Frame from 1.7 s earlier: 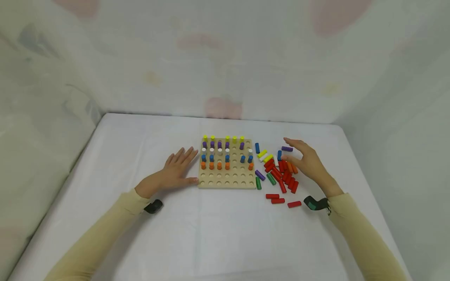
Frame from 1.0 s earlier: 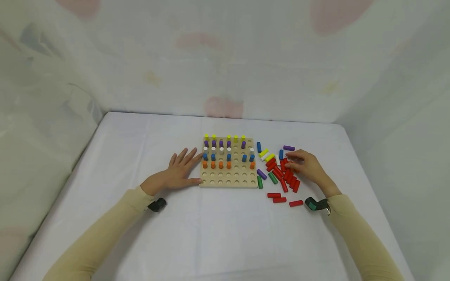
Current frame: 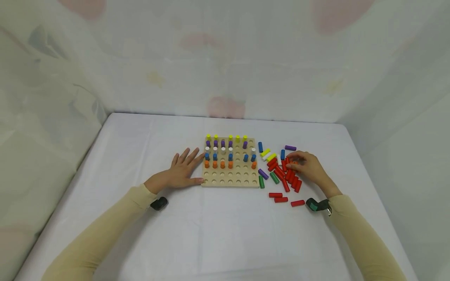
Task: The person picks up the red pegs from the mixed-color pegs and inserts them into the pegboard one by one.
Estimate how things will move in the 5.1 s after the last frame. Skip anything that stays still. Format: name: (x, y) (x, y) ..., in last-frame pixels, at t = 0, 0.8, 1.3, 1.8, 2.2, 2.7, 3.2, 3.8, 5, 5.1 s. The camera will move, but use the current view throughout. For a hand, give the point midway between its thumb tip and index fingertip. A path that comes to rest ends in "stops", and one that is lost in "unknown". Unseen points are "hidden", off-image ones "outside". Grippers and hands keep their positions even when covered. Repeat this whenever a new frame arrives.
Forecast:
red peg: (288, 161) (288, 156) (282, 156) (272, 160) (265, 165) (259, 168) (257, 169) stops
right hand: (283, 162) (284, 157) (278, 156) (267, 161) (260, 166) (254, 169) (252, 169) stops

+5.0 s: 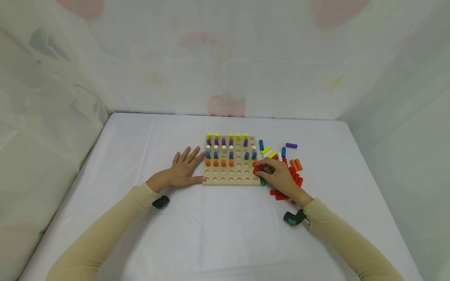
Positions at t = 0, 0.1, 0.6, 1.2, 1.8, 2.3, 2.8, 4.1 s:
right hand: (251, 170) (251, 170) (258, 167) (267, 162) (278, 158) (282, 159) stops

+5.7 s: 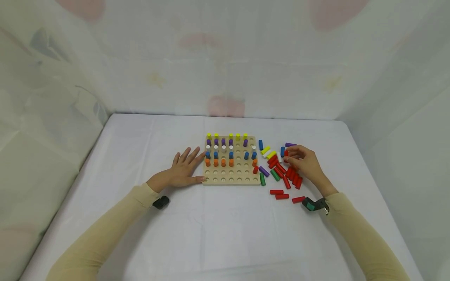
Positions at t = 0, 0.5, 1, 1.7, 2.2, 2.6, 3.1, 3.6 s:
red peg: (286, 154) (283, 154) (275, 156) (265, 158) (260, 161) (256, 162) (252, 163) hidden
right hand: (282, 154) (278, 154) (270, 156) (260, 160) (254, 162) (251, 162) (247, 164) unknown

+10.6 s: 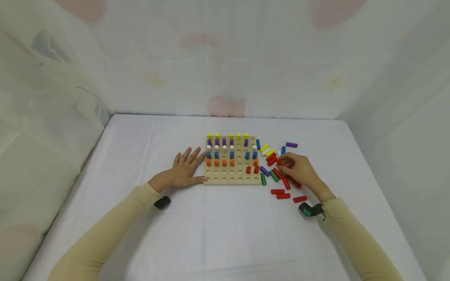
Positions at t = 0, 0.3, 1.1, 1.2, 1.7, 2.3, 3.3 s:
red peg: (280, 162) (280, 161) (279, 159) (278, 159) (274, 160) (264, 161) hidden
right hand: (274, 165) (275, 164) (274, 162) (274, 162) (269, 162) (260, 162) unknown

